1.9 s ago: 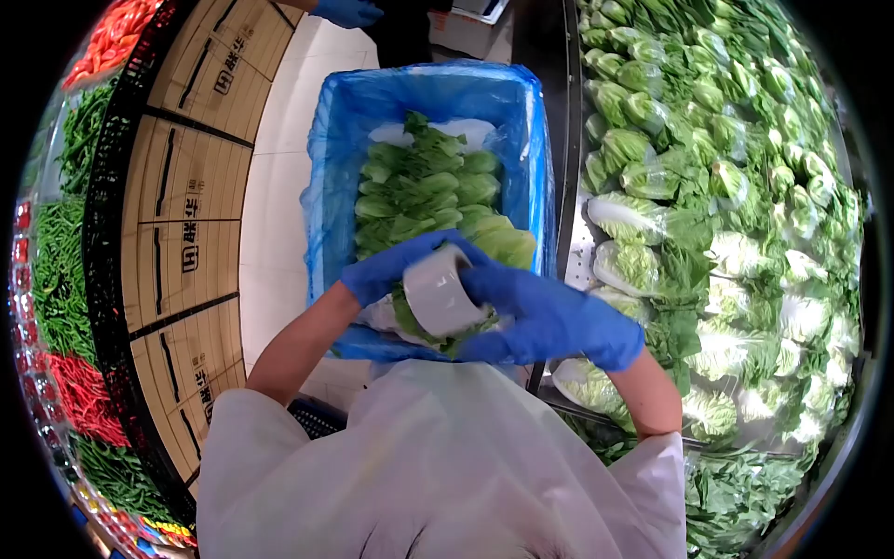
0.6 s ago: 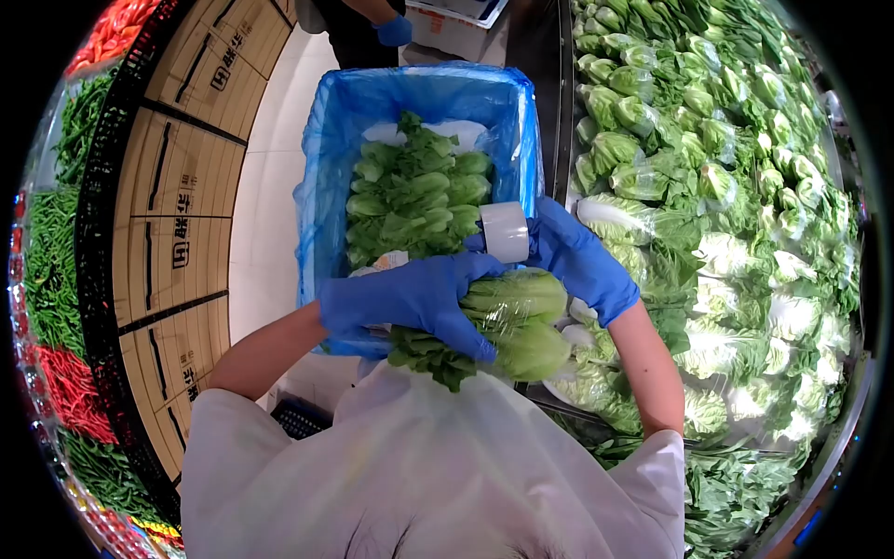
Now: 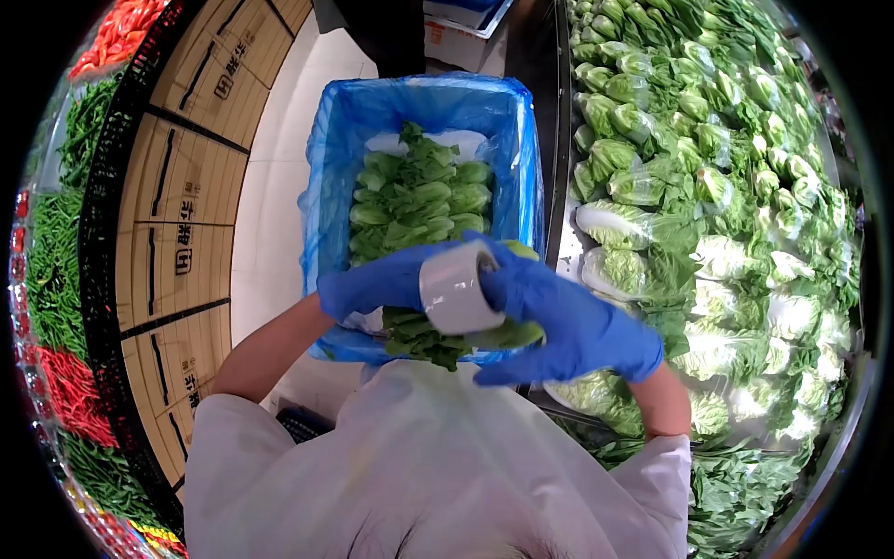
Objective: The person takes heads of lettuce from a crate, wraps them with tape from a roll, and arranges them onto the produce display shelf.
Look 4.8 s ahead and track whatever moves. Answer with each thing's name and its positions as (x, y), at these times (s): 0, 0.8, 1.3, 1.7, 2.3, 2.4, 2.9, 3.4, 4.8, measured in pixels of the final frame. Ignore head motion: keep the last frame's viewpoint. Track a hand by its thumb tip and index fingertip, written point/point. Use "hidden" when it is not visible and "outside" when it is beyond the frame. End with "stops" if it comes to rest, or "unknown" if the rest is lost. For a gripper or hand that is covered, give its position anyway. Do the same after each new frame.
roll of clear tape: (460, 288) (519, 282) (462, 249) (421, 299) (517, 310) (518, 305) (530, 299) (552, 318) (653, 305)
bunch of lettuce heads: (468, 324) (493, 355) (466, 339) (456, 286) (437, 295) (434, 295) (431, 296) (425, 295) (465, 243)
left hand: (469, 320)/(495, 270) (481, 384)/(515, 327) (470, 347)/(489, 292) (439, 293)/(456, 251) (409, 274)/(442, 265) (405, 275)/(443, 268) (412, 270)/(446, 265) (432, 256)/(471, 247) (457, 184)/(497, 182)
right hand: (481, 377)/(469, 302) (534, 308)/(513, 287) (477, 269)/(457, 268) (457, 370)/(424, 307) (507, 347)/(513, 301) (513, 340)/(518, 298) (519, 315)/(520, 286) (540, 330)/(534, 300) (654, 261)/(637, 244)

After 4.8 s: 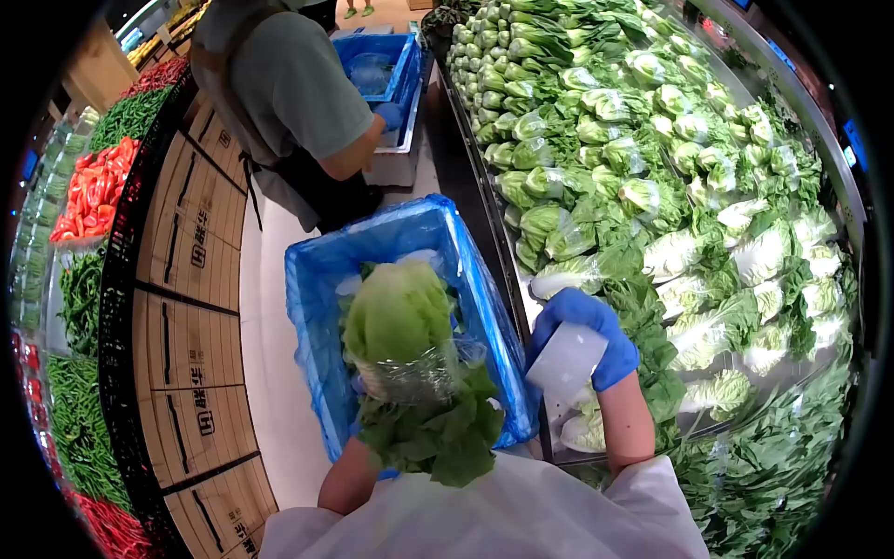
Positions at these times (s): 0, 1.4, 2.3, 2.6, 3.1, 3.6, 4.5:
roll of clear tape: (566, 361) hidden (564, 363) (593, 369) (605, 345) (627, 323) (645, 316)
bunch of lettuce heads: (412, 370) (544, 319) (556, 310) (552, 216) (626, 102) (661, 121) (647, 117)
left hand: (389, 333)/(423, 315) (556, 347)/(518, 252) (573, 325)/(553, 247) (555, 237)/(549, 167) (625, 146)/(640, 167) (673, 158)/(686, 148) (674, 182)/(665, 144)
right hand: (551, 329)/(536, 320) (536, 356)/(523, 315) (559, 347)/(546, 300) (598, 345)/(586, 318) (622, 316)/(596, 301) (644, 300)/(618, 287) (657, 304)/(646, 286)

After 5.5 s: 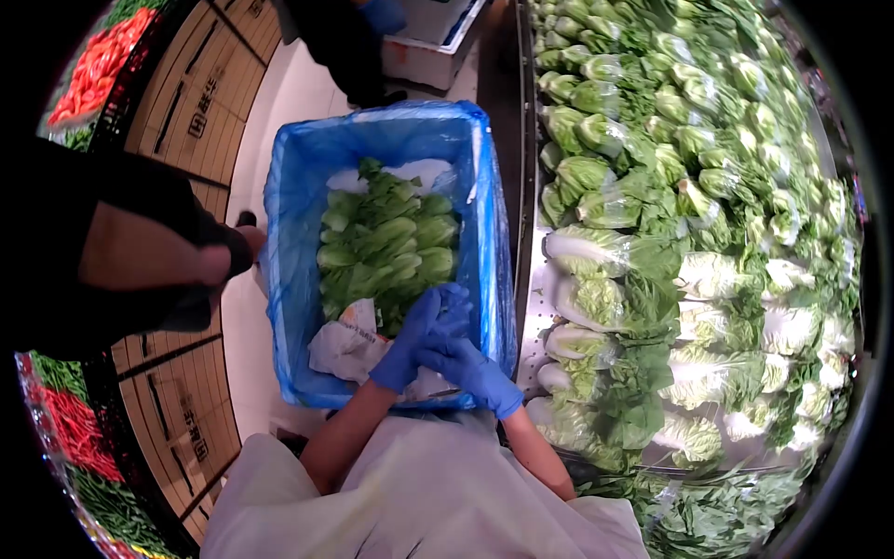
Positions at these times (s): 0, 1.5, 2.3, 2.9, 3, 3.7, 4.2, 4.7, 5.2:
roll of clear tape: hidden hidden hidden (473, 376) (473, 378) (455, 359) (441, 373) (449, 367) (452, 374)
crumpled newspaper: (352, 347) (368, 403) (364, 305) (337, 157) (337, 157) (335, 167) stops
left hand: (422, 289)/(453, 291) (338, 416)/(340, 390) (348, 290)/(343, 270) (342, 169)/(343, 155) (340, 179)/(344, 169) (410, 223)/(413, 216) (413, 206)/(419, 201) (427, 243)/(433, 237) (435, 323)/(434, 304)
right hand: (425, 357)/(418, 352) (392, 388)/(412, 383) (370, 337)/(378, 318) (484, 348)/(481, 341) (485, 352)/(481, 345) (465, 332)/(457, 332) (449, 350)/(443, 349) (459, 347)/(447, 345) (467, 350)/(451, 349)

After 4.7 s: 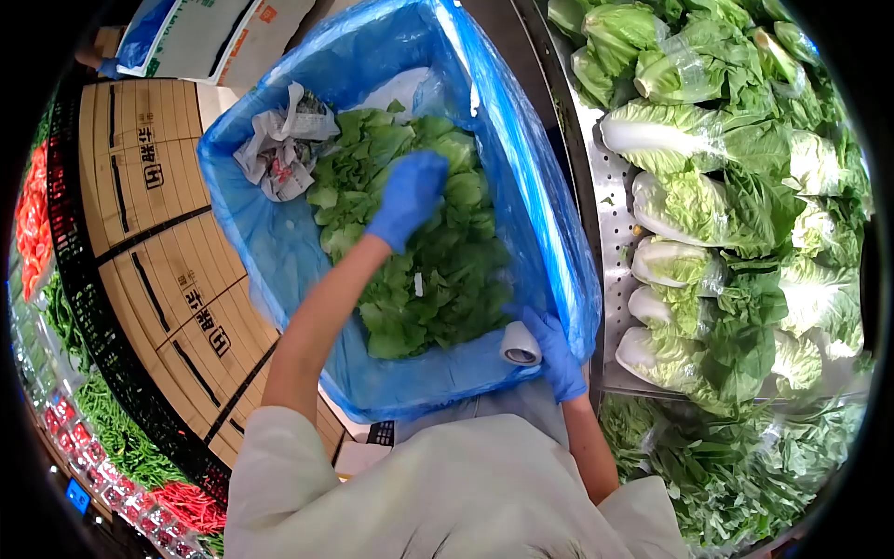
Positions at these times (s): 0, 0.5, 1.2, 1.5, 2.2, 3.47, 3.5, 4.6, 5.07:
roll of clear tape: (521, 344) (526, 355) (529, 355) (524, 355) (445, 423) (457, 363) (456, 361) (450, 350) (582, 336)
head of green lettuce: (465, 259) (461, 267) (442, 292) (379, 310) (393, 381) (464, 492) (466, 489) (481, 449) (448, 405)
left hand: (439, 184)/(444, 173) (487, 270)/(478, 246) (456, 307)/(437, 269) (401, 312)/(352, 285) (271, 464)/(193, 423) (455, 499)/(465, 392) (455, 496)/(465, 390) (474, 468)/(465, 370) (445, 416)/(412, 331)
right hand: (526, 316)/(510, 312) (538, 321)/(516, 319) (540, 322)/(519, 316) (533, 322)/(514, 315) (432, 418)/(416, 365) (499, 408)/(513, 303) (502, 400)/(513, 307) (531, 340)/(516, 322) (621, 331)/(602, 313)

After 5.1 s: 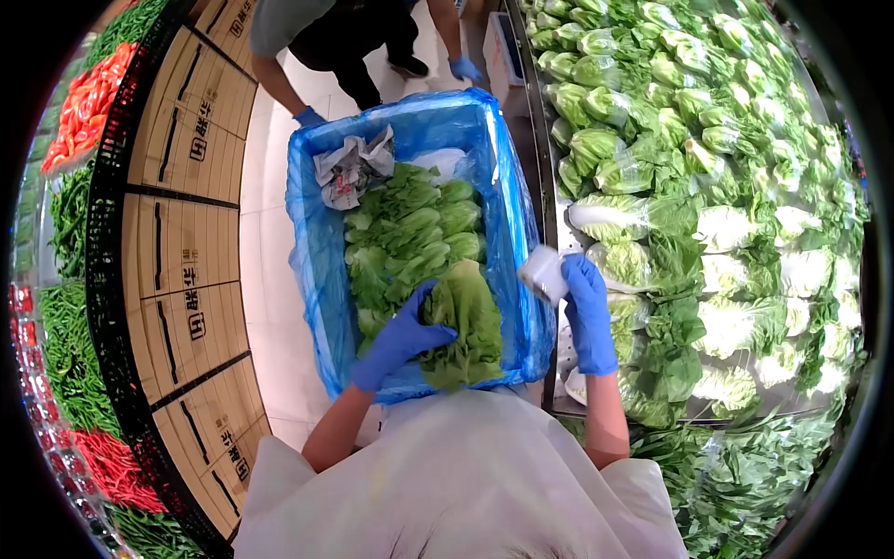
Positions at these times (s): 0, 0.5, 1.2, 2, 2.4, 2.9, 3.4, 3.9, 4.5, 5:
roll of clear tape: (545, 274) (502, 324) (487, 337) (494, 337) (538, 340) (551, 379) (529, 335) (494, 322) (494, 315) (542, 363)
head of green lettuce: (460, 324) (466, 301) (448, 315) (458, 314) (485, 324) (495, 372) (515, 394) (494, 395) (481, 355) (479, 346)
left hand: (455, 333)/(439, 286) (463, 313)/(445, 270) (451, 319)/(437, 283) (469, 320)/(438, 286) (478, 324)/(461, 289) (495, 363)/(507, 341) (522, 389)/(528, 364) (508, 375)/(512, 361) (490, 320)/(501, 305) (483, 331)/(493, 310)
right hand: (565, 267)/(555, 265) (490, 317)/(513, 311) (484, 330)/(492, 327) (480, 350)/(498, 324) (518, 351)/(545, 321) (558, 402)/(554, 377) (546, 357)/(533, 358) (509, 319)/(494, 320) (515, 325)/(488, 311) (547, 381)/(548, 364)

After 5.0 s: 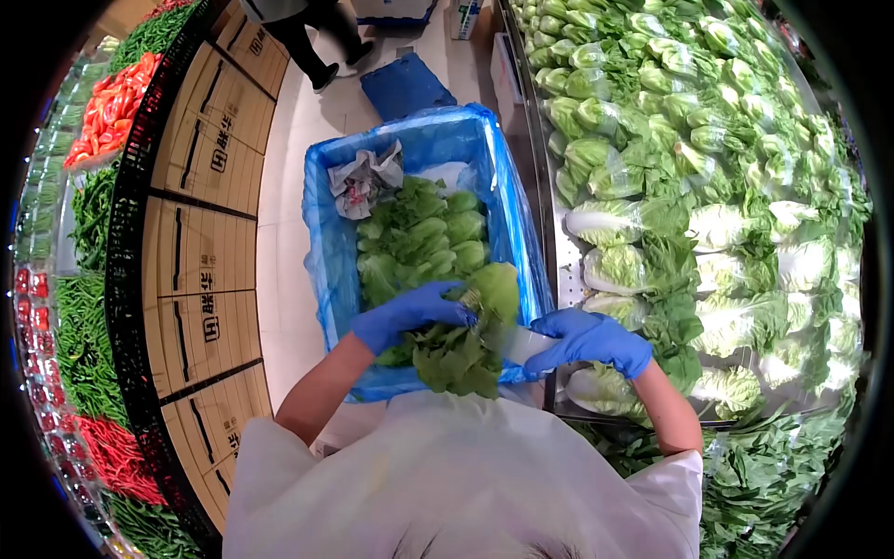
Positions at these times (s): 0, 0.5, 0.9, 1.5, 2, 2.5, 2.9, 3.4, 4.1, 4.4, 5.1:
roll of clear tape: (528, 347) (501, 321) (496, 281) (506, 312) (534, 348) (485, 298) (511, 312) (523, 332) (570, 269) (600, 268) (601, 296)
head of green lettuce: (468, 330) (498, 373) (495, 347) (462, 313) (481, 340) (494, 392) (470, 317) (473, 339) (457, 335) (449, 298) (559, 189)
left hand: (470, 313)/(482, 299) (505, 385)/(511, 344) (503, 353)/(480, 306) (472, 301)/(466, 281) (471, 335)/(481, 290) (511, 375)/(519, 349) (472, 309)/(485, 300) (466, 315)/(481, 306) (439, 301)/(470, 291) (419, 273)/(447, 249) (567, 161)/(563, 162)
right hand: (531, 362)/(534, 349) (520, 333)/(506, 329) (517, 292)/(498, 280) (520, 332)/(499, 305) (522, 360)/(520, 338) (509, 312)/(491, 294) (524, 332)/(507, 300) (539, 339)/(522, 307) (565, 296)/(562, 276) (615, 252)/(599, 236) (621, 281)/(604, 272)

